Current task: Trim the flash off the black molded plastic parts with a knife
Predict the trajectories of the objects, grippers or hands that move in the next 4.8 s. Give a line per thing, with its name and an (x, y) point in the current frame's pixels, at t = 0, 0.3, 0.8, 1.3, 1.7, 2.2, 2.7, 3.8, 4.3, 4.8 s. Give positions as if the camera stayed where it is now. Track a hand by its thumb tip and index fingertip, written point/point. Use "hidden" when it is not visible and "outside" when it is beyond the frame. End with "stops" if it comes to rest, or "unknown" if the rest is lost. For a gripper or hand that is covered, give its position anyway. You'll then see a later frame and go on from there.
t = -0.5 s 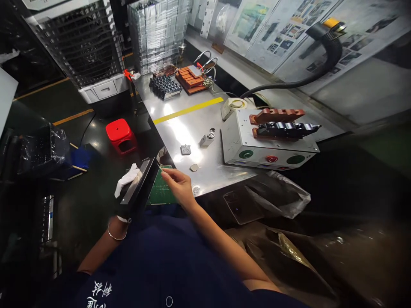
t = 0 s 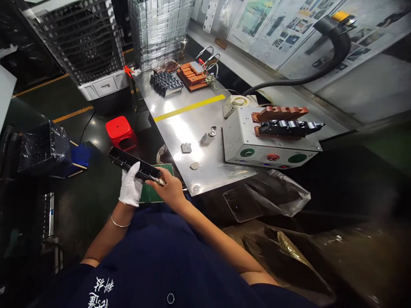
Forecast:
black molded plastic part: (135, 166) (122, 163) (109, 169) (119, 159) (138, 167) (146, 167) (149, 184) (146, 203) (152, 194) (153, 196)
slim metal trimming knife: (168, 183) (164, 179) (169, 182) (167, 179) (178, 168) (173, 185) (183, 165) (194, 169) (185, 168) (186, 171)
left hand: (137, 163)/(136, 160) (137, 160)/(116, 154) (126, 161)/(107, 152) (134, 158)/(117, 154) (144, 165)/(135, 157) (149, 160)/(145, 153) (154, 176)/(158, 172) (152, 196)/(157, 195) (159, 186)/(162, 181) (160, 181)/(163, 176)
right hand: (149, 179)/(154, 168) (156, 177)/(153, 177) (159, 175)/(156, 179) (158, 176)/(154, 174) (167, 166)/(163, 166) (162, 183)/(159, 182) (171, 161)/(169, 161) (178, 178)/(174, 175) (176, 160)/(172, 169) (176, 167)/(179, 179)

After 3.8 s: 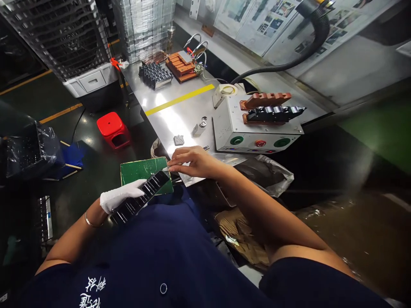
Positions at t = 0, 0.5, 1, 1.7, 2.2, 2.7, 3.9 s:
black molded plastic part: (139, 198) (146, 188) (147, 190) (149, 178) (148, 178) (149, 186) (147, 194)
slim metal trimming knife: (185, 160) (177, 160) (177, 163) (184, 172) (183, 172) (186, 173) (179, 182)
left hand: (145, 191)/(151, 189) (152, 180)/(155, 175) (152, 175)/(156, 170) (152, 192)/(141, 167) (151, 189)/(143, 172) (147, 191)/(146, 178) (144, 195)/(152, 180)
right hand: (170, 170)/(166, 168) (167, 153)/(165, 162) (168, 159)/(172, 171) (164, 184)/(176, 179) (162, 185)/(175, 183) (168, 171)/(174, 180) (160, 202)/(172, 187)

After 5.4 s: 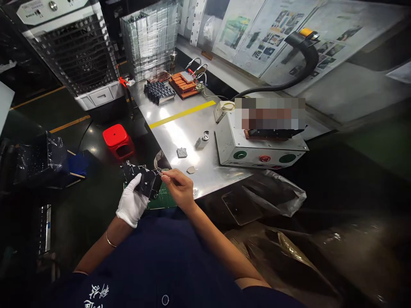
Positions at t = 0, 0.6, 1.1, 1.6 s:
black molded plastic part: (142, 180) (143, 180) (166, 185) (257, 186)
slim metal trimming knife: (172, 177) (173, 178) (204, 209) (346, 235)
left hand: (141, 175)/(144, 170) (140, 175)/(142, 169) (167, 191)/(168, 179) (263, 193)/(261, 184)
right hand: (163, 177)/(159, 175) (166, 177)/(161, 176) (192, 211)/(190, 209) (320, 233)/(314, 237)

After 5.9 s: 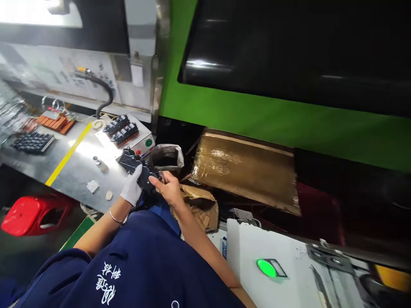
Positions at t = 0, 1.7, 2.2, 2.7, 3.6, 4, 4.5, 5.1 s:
black molded plastic part: (139, 171) (94, 271) (82, 282) (24, 283) outside (21, 305) (15, 302) (19, 296)
slim metal trimming knife: (164, 180) (101, 267) (94, 263) (62, 259) (73, 261) (41, 306) (48, 296) (59, 277)
left hand: (137, 164)/(143, 165) (87, 271)/(98, 268) (79, 273)/(87, 271) outside/(23, 282) outside outside/(32, 279) (3, 296)/(14, 287) (18, 302)/(32, 285)
right hand: (152, 177)/(158, 181) (95, 272)/(98, 272) (84, 269)/(90, 265) (43, 286)/(52, 265) (56, 267)/(73, 260) outside outside/(45, 302) (47, 284)/(55, 283)

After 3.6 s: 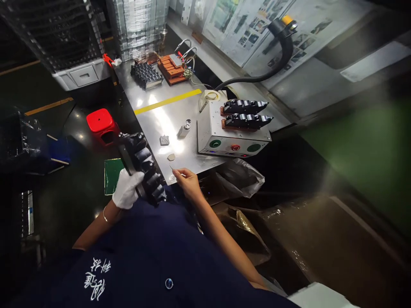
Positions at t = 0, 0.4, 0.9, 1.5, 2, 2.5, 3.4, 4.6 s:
black molded plastic part: (141, 168) (147, 168) (144, 162) (151, 162) (154, 158) (152, 161) (157, 176) (154, 162)
slim metal trimming knife: (181, 175) (172, 181) (175, 180) (185, 175) (188, 176) (184, 175) (195, 171) (182, 169)
left hand: (144, 169)/(145, 163) (145, 157)/(153, 160) (140, 153)/(147, 154) (152, 165)/(156, 163) (156, 159)/(163, 159) (150, 158)/(157, 153) (154, 167)/(159, 164) (151, 161)/(156, 152)
right hand: (173, 167)/(174, 173) (164, 178)/(161, 179) (165, 177)/(165, 180) (179, 172)/(173, 176) (166, 182)/(177, 182) (165, 173)/(174, 174) (178, 175)/(180, 181) (181, 158)/(171, 163)

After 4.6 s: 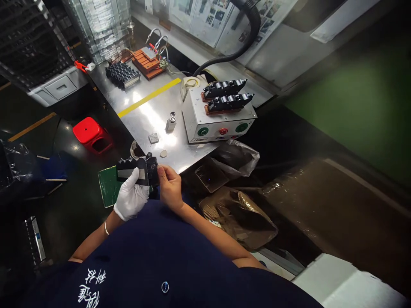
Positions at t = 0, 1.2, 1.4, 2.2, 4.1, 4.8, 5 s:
black molded plastic part: (138, 171) (140, 179) (137, 174) (134, 179) (124, 174) (147, 178) (146, 177)
slim metal trimming knife: (165, 175) (175, 165) (176, 173) (175, 170) (175, 187) (194, 186) (195, 184)
left hand: (134, 171)/(138, 160) (138, 178)/(143, 166) (135, 175)/(140, 163) (134, 174)/(134, 162) (143, 178)/(141, 174) (157, 181)/(159, 185) (158, 181)/(160, 186)
right hand: (161, 165)/(154, 170) (168, 162)/(163, 169) (169, 166)/(162, 172) (168, 161)/(163, 169) (162, 177)/(159, 181) (172, 192)/(182, 198) (172, 191)/(181, 196)

